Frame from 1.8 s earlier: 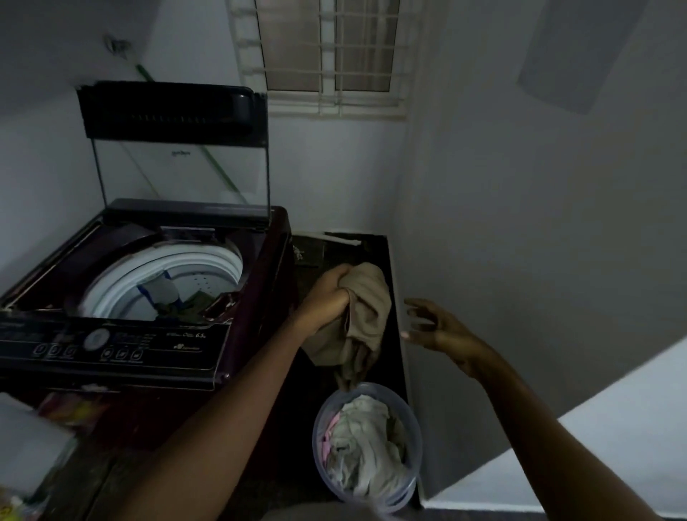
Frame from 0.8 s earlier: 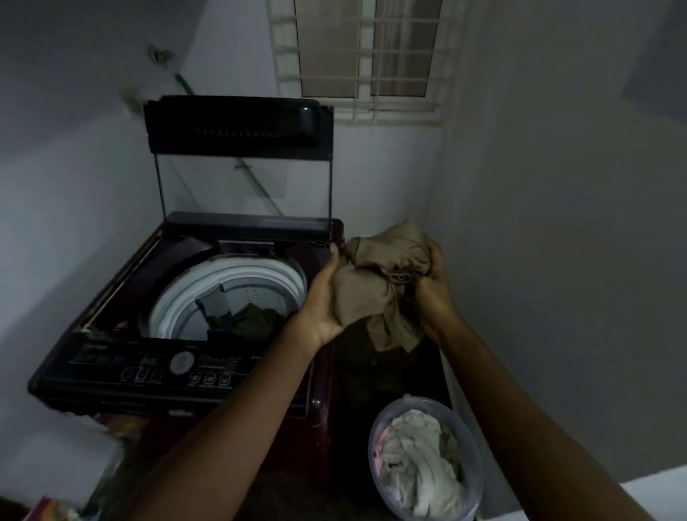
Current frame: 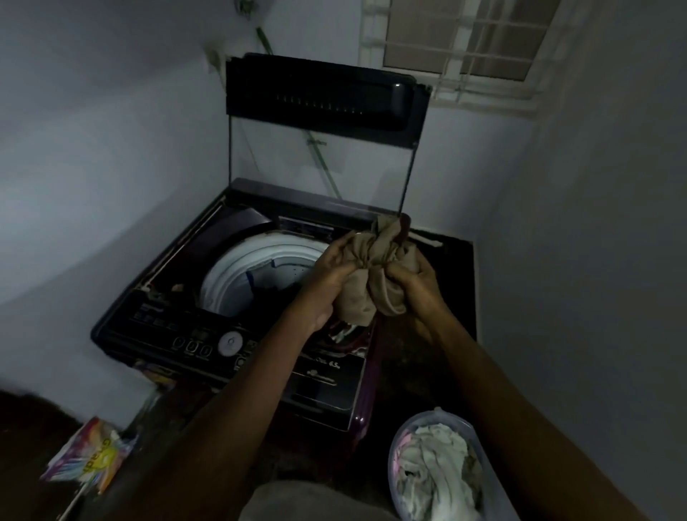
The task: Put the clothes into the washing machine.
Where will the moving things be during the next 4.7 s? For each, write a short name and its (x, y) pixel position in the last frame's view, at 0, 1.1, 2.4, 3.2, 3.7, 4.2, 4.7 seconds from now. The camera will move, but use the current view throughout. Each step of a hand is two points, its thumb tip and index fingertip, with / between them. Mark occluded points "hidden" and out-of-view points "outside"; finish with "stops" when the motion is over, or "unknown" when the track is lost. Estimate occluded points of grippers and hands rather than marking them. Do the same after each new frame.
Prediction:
small khaki garment: (376, 273) (299, 299) (300, 309) stops
left hand: (362, 265)/(361, 241) (287, 239)/(295, 240) (443, 373)/(450, 356) (469, 415)/(476, 401) (498, 461)/(497, 443) (441, 486)/(435, 472) (443, 498)/(434, 488)
right hand: (380, 268)/(384, 251) (312, 242)/(323, 247) (491, 374)/(482, 369) (527, 433)/(519, 428) (545, 471)/(537, 463) (466, 508)/(465, 478) (458, 493)/(465, 481)

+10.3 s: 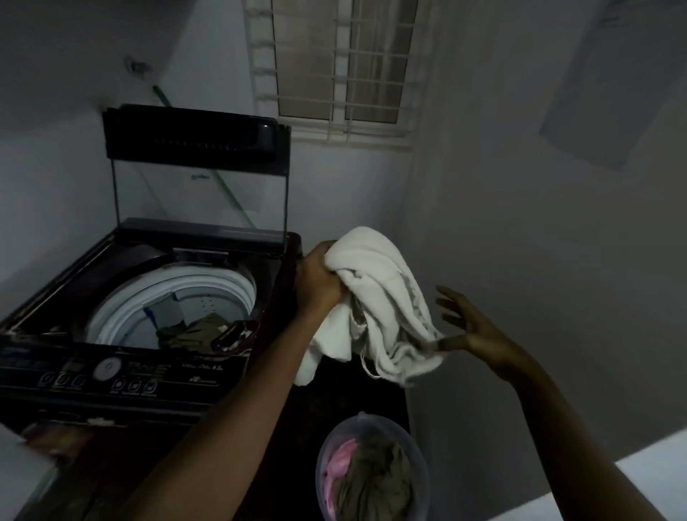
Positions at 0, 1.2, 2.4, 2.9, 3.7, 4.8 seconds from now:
white fringed towel: (372, 303) (246, 232) (204, 336) (195, 322) stops
left hand: (349, 262)/(346, 249) (221, 188)/(198, 178) (173, 289)/(176, 276) (217, 290)/(224, 278) (343, 365)/(346, 351) (383, 443)/(379, 433)
right hand: (429, 347)/(436, 290) (240, 194)/(258, 186) (201, 300)/(212, 292) (243, 293)/(249, 285) (380, 369)/(385, 354) (407, 458)/(407, 451)

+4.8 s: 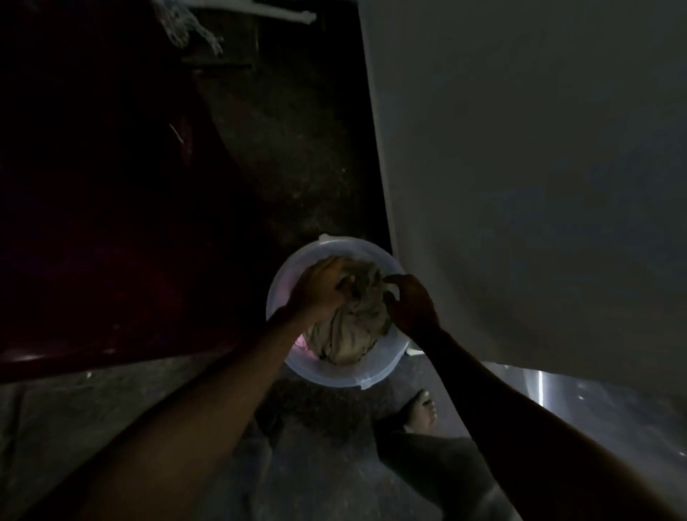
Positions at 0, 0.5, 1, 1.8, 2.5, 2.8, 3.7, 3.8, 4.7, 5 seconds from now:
large beige cloth: (351, 317) (343, 314) (358, 326) (401, 325) (431, 303) hidden hidden hidden hidden hidden
left hand: (350, 279)/(345, 264) (325, 294)/(325, 291) (368, 282)/(364, 272) unknown
right hand: (387, 292)/(388, 282) (364, 285)/(366, 285) (366, 247)/(361, 253) (397, 70)/outside unknown

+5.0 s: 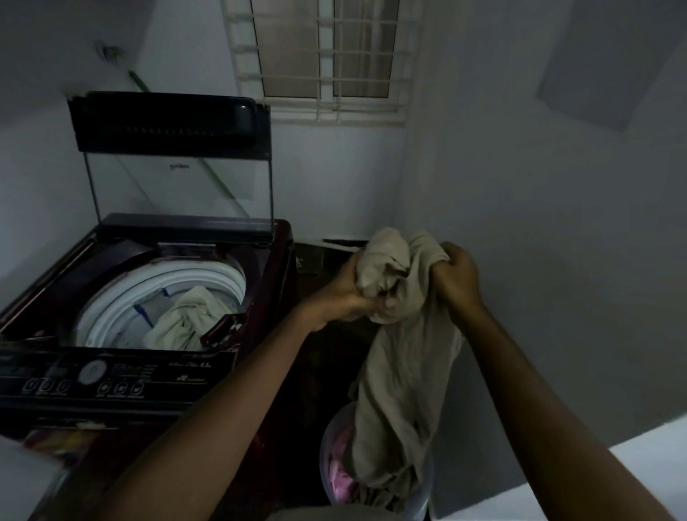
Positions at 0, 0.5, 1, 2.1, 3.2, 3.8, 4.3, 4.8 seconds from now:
large beige cloth: (403, 349) (374, 301) (380, 300) (375, 293) (390, 313) (389, 290) (398, 297) (400, 299)
left hand: (389, 303)/(374, 255) (385, 228)/(369, 219) (363, 213)/(347, 212) (380, 231)/(342, 215) (400, 286)/(344, 229) (369, 224)/(329, 207) (346, 241)/(299, 219) (394, 293)/(323, 234)
right hand: (428, 250)/(427, 267) (400, 275)/(429, 246) (411, 318)/(417, 304) (388, 308)/(432, 265) (395, 230)/(372, 232) (375, 319)/(429, 276) (466, 274)/(457, 270) (416, 232)/(415, 231)

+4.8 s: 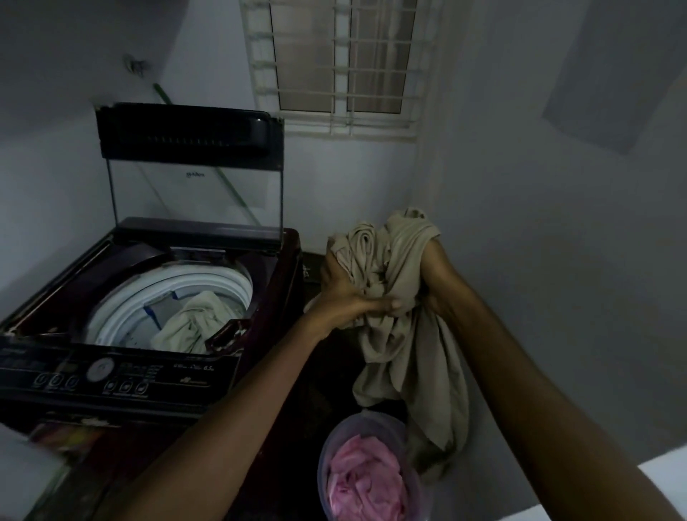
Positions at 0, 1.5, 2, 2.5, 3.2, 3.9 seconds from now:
large beige cloth: (403, 312) (394, 282) (318, 238) (228, 213) (76, 191) (163, 275)
left hand: (397, 304)/(330, 244) (353, 263)/(309, 239) (299, 225)/(271, 207) (200, 201)/(178, 188) (51, 184)/(32, 172) (162, 268)/(162, 265)
right hand: (421, 245)/(421, 244) (448, 246)/(424, 248) (334, 192)/(337, 185) (249, 186)/(258, 173) (96, 173)/(106, 168) (171, 244)/(174, 241)

